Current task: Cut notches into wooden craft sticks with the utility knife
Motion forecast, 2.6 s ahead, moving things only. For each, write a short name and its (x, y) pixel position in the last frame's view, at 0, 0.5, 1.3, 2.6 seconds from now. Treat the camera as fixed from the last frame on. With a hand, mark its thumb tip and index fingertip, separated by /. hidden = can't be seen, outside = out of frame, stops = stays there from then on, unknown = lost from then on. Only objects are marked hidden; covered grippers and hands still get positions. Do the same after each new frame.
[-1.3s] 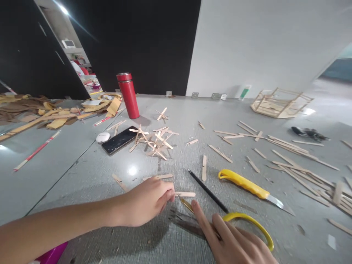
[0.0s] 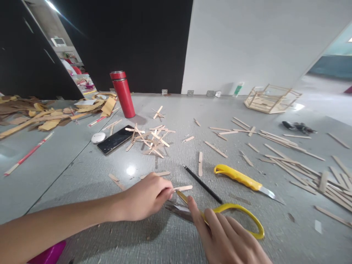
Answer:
right hand: (212, 227)/(193, 199) (218, 227)/(196, 197) (216, 224)/(192, 196) (220, 230)/(196, 201)

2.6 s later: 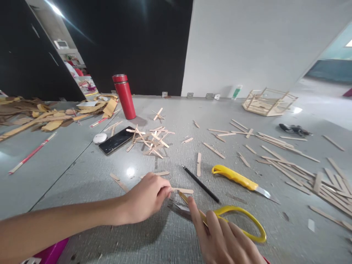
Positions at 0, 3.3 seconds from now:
notched wooden craft stick: (179, 190) (163, 178)
left hand: (167, 190)/(163, 202) (178, 179)/(175, 183)

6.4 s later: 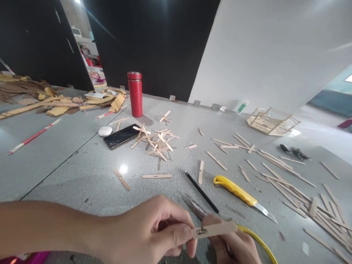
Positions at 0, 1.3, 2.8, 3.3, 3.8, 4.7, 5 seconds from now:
notched wooden craft stick: (205, 231) (203, 233) (193, 204) (192, 202) (178, 209) (173, 204) (173, 204)
gold and black utility knife: hidden hidden hidden (217, 206) (254, 216) (215, 221) (214, 223)
yellow-handled scissors: (202, 216) (202, 216) (202, 216) (202, 216) (220, 187) (239, 208) (239, 208)
black pencil: (201, 192) (201, 192) (201, 192) (201, 192) (207, 168) stops
left hand: (199, 231)/(188, 258) (198, 232)/(184, 259) (186, 209)/(184, 215) (178, 195)/(178, 201) (177, 198)/(176, 205) (174, 198)/(167, 204) (174, 199)/(167, 204)

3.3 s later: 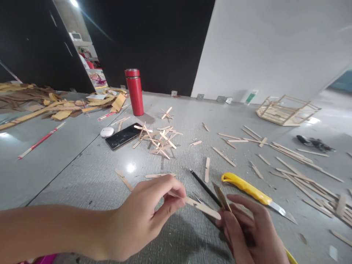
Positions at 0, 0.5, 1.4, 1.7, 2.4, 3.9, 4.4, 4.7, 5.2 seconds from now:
notched wooden craft stick: (197, 205) (183, 210) (177, 205) (177, 205) (177, 203) (186, 198) (213, 235) (204, 215) (178, 217)
gold and black utility knife: (225, 208) (270, 220) (224, 224) (223, 226) (221, 230) (202, 224) (212, 226) (219, 227) (231, 229)
yellow-handled scissors: (290, 257) (229, 186) (250, 207) stops
black pencil: (206, 188) (212, 166) stops
left hand: (181, 198)/(182, 204) (182, 199)/(181, 206) (179, 199)/(171, 206) (178, 200)/(171, 206) (180, 198)/(172, 204) (184, 193)/(179, 202) (178, 230)/(200, 231) (189, 209)/(187, 215) (177, 209)/(164, 219)
right hand: (227, 211)/(227, 198) (230, 201)/(232, 201) (183, 200)/(188, 220) (183, 202)/(188, 220) (184, 201)/(191, 220) (194, 227)/(183, 225) unknown

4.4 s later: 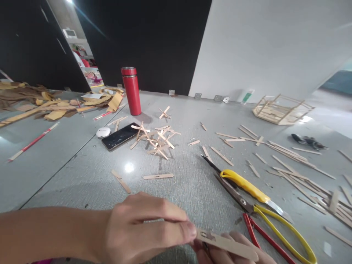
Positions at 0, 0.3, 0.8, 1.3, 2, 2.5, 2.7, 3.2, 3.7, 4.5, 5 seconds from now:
notched wooden craft stick: (213, 239) (203, 217) (177, 218) (177, 219) (174, 217) (176, 218) (174, 216) (176, 217) (176, 218) (178, 219) (175, 216)
gold and black utility knife: (212, 227) (218, 228) (230, 230) (229, 237) (218, 231) (224, 230) (220, 233) (223, 224) (222, 227) (224, 233) (222, 236)
left hand: (177, 234)/(200, 236) (188, 211)/(186, 217) (176, 210)/(163, 221) (178, 214)/(163, 222) (182, 217)/(164, 220) (188, 218)/(165, 220) (187, 218)/(164, 220) stops

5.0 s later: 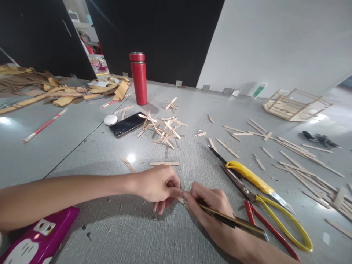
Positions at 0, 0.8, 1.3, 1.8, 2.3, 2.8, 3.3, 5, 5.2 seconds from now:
notched wooden craft stick: (182, 200) (184, 202) (184, 202) (184, 201) (184, 198) (200, 200) (232, 229) (207, 209) (187, 203)
gold and black utility knife: (227, 219) (228, 211) (227, 211) (228, 214) (224, 203) (271, 220) (263, 204) (287, 243) (244, 229)
left hand: (192, 202)/(172, 203) (193, 202)/(173, 202) (192, 202)/(172, 203) (192, 202)/(173, 202) (190, 194)/(173, 201) (196, 198)/(198, 198) (212, 210)/(202, 228) (195, 202)/(181, 220) (183, 193)/(171, 203)
right hand: (184, 194)/(198, 211) (185, 190)/(198, 208) (186, 191)/(199, 209) (184, 192)/(197, 209) (186, 190)/(196, 206) (203, 193)/(214, 215) (224, 185)/(235, 219) (222, 198)/(218, 228) (199, 192)/(198, 215)

